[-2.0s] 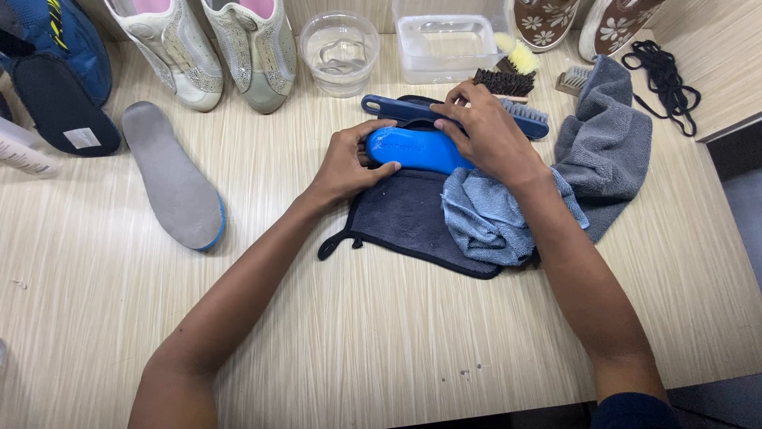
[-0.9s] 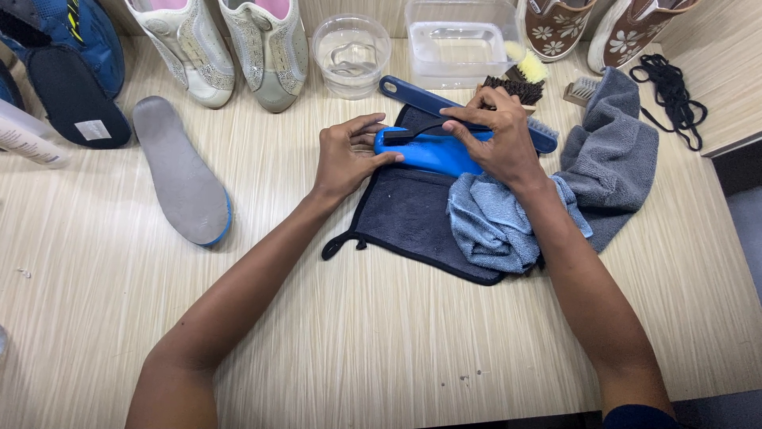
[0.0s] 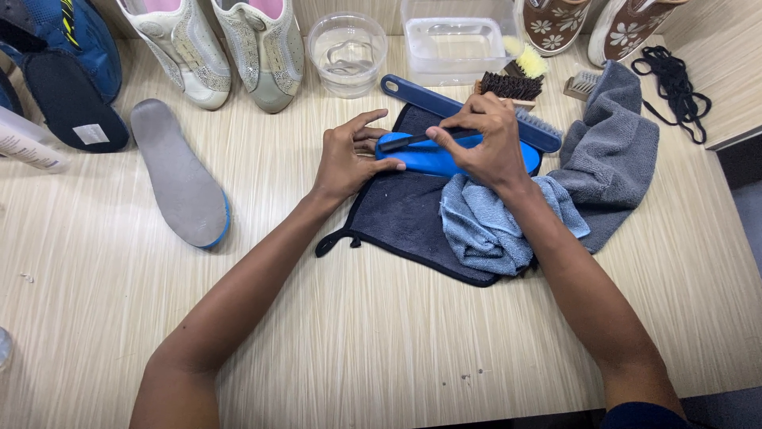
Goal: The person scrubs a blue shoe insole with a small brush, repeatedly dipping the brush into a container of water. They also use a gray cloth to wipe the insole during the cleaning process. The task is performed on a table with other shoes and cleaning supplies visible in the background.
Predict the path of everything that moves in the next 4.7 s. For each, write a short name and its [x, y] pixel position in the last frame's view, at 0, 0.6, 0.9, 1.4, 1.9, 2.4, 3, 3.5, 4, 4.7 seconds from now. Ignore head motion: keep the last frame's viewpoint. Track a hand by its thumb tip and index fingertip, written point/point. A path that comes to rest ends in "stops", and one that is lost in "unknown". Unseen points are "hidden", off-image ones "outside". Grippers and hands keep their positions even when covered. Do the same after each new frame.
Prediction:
small black brush: [426, 137] [434, 131] [430, 135] [433, 128] [429, 133] [428, 136] [423, 146] [431, 148] [432, 144] [439, 114]
right hand: [429, 129]/[442, 131] [438, 117]/[454, 129] [434, 119]/[455, 136] [439, 115]/[463, 136] [434, 118]/[457, 142] [431, 122]/[456, 142] [422, 135]/[446, 151] [422, 143]/[457, 154] [414, 137]/[448, 150] [422, 97]/[463, 116]

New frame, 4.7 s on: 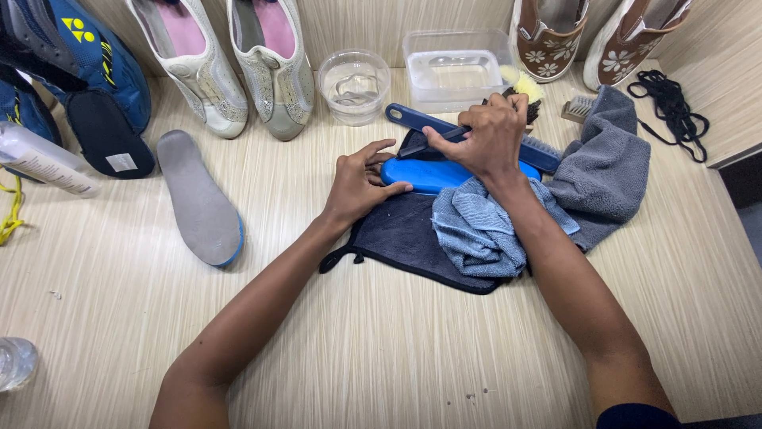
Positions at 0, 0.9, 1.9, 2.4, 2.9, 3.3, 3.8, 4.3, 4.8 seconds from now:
small black brush: [441, 139] [430, 159] [431, 152] [431, 153] [427, 156] [427, 162] [431, 161] [426, 169] [465, 62]
right hand: [424, 124]/[464, 141] [411, 158]/[451, 156] [418, 147]/[444, 155] [417, 148]/[442, 158] [411, 144]/[438, 163] [406, 152]/[434, 171] [412, 151]/[448, 168] [405, 160]/[438, 174] [472, 73]/[473, 45]

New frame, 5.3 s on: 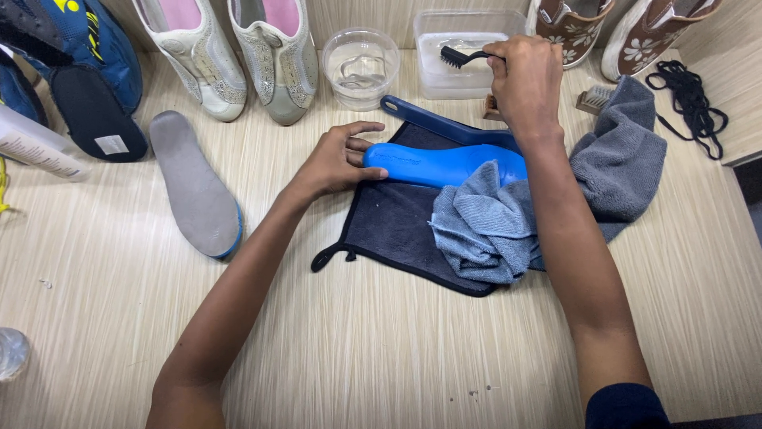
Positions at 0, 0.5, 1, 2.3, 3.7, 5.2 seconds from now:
blue insole: [445, 166] [462, 161] [454, 170] stops
small black brush: [476, 55] [470, 47] [431, 139] [435, 136] [435, 140] [417, 143]
left hand: [386, 177]/[385, 128] [411, 169]/[407, 126] [408, 172]/[402, 135] stops
right hand: [492, 58]/[486, 47] [487, 49]/[482, 43] [414, 132]/[442, 145] [416, 128]/[453, 153] [415, 127]/[448, 158] [408, 140]/[416, 139]

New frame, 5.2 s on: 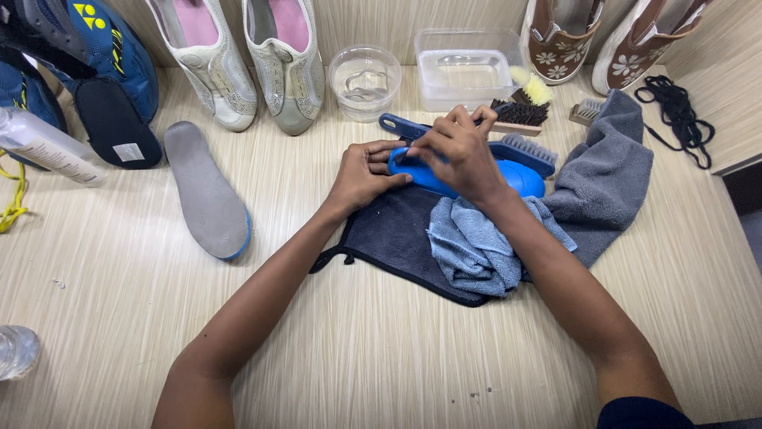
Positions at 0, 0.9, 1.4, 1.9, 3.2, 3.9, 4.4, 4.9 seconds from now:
blue insole: [452, 180] [459, 175] [461, 175] [442, 171] [456, 173] [468, 178] [465, 177] [534, 181]
small black brush: [419, 151] [454, 125] [480, 128] [505, 134] stops
light blue cloth: [482, 244] [482, 244] [482, 244] [480, 234] [493, 248] [616, 220] stops
gray cloth: [604, 174] [604, 174] [604, 174] [604, 174] [604, 174] [604, 174] [553, 165] [458, 173]
left hand: [410, 183]/[406, 146] [406, 182]/[404, 145] [407, 182]/[405, 143] [409, 181]/[407, 142] [409, 181]/[405, 142] [414, 178]/[409, 140] [414, 178]/[409, 141] [390, 181]/[395, 161]
right hand: [410, 148]/[418, 147] [440, 119]/[447, 125] [473, 130]/[471, 122] [449, 202]/[444, 195] [464, 239]/[460, 228] [657, 132]/[656, 104] [568, 88]/[562, 102] [408, 163]/[395, 152]

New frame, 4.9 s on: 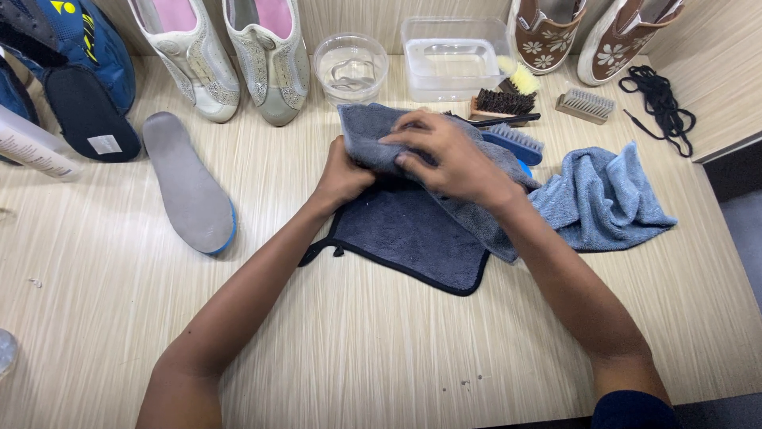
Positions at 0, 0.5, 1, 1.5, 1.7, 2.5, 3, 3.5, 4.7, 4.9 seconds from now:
blue insole: [522, 169] [442, 161] [519, 164] [519, 163] [520, 165] [520, 164] [416, 165] [446, 167] stops
small black brush: [495, 120] [495, 120] [495, 120] [495, 120] [495, 120] [495, 120] [495, 120] [495, 120] [485, 66] [491, 56]
gray cloth: [446, 161] [455, 154] [454, 155] [465, 156] [467, 154] [473, 156] [474, 174] [512, 209] [530, 220] [530, 220]
left hand: [378, 173]/[383, 152] [395, 168]/[394, 148] [396, 168]/[385, 157] [393, 165]/[387, 152] [396, 170]/[395, 141] [399, 173]/[400, 143] [394, 174]/[395, 147] [398, 163]/[390, 145] stops
right hand: [396, 153]/[383, 142] [406, 167]/[415, 165] [399, 174]/[389, 159] [391, 179]/[376, 152] [403, 168]/[394, 155] [386, 152]/[401, 140] [435, 129]/[431, 120] [480, 168]/[499, 177] [505, 74]/[505, 77] [501, 67]/[503, 39]

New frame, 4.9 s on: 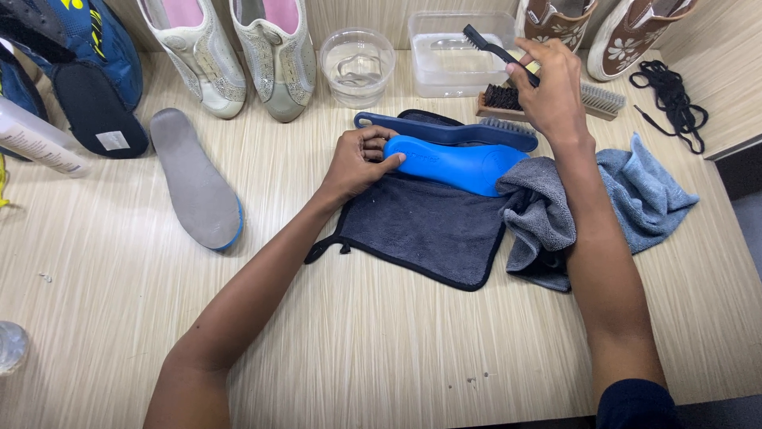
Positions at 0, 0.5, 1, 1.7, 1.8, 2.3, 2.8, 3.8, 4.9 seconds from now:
small black brush: [501, 54] [493, 61] [490, 57] [490, 59] [491, 59] [490, 59] [489, 57] [487, 61] [515, 49]
right hand: [509, 64]/[512, 36] [513, 72]/[507, 58] [519, 72]/[504, 55] [522, 73]/[505, 56] [523, 72]/[506, 55] [524, 73]/[505, 57] [521, 71]/[504, 57] [530, 79]/[502, 58] [527, 49]/[532, 48]

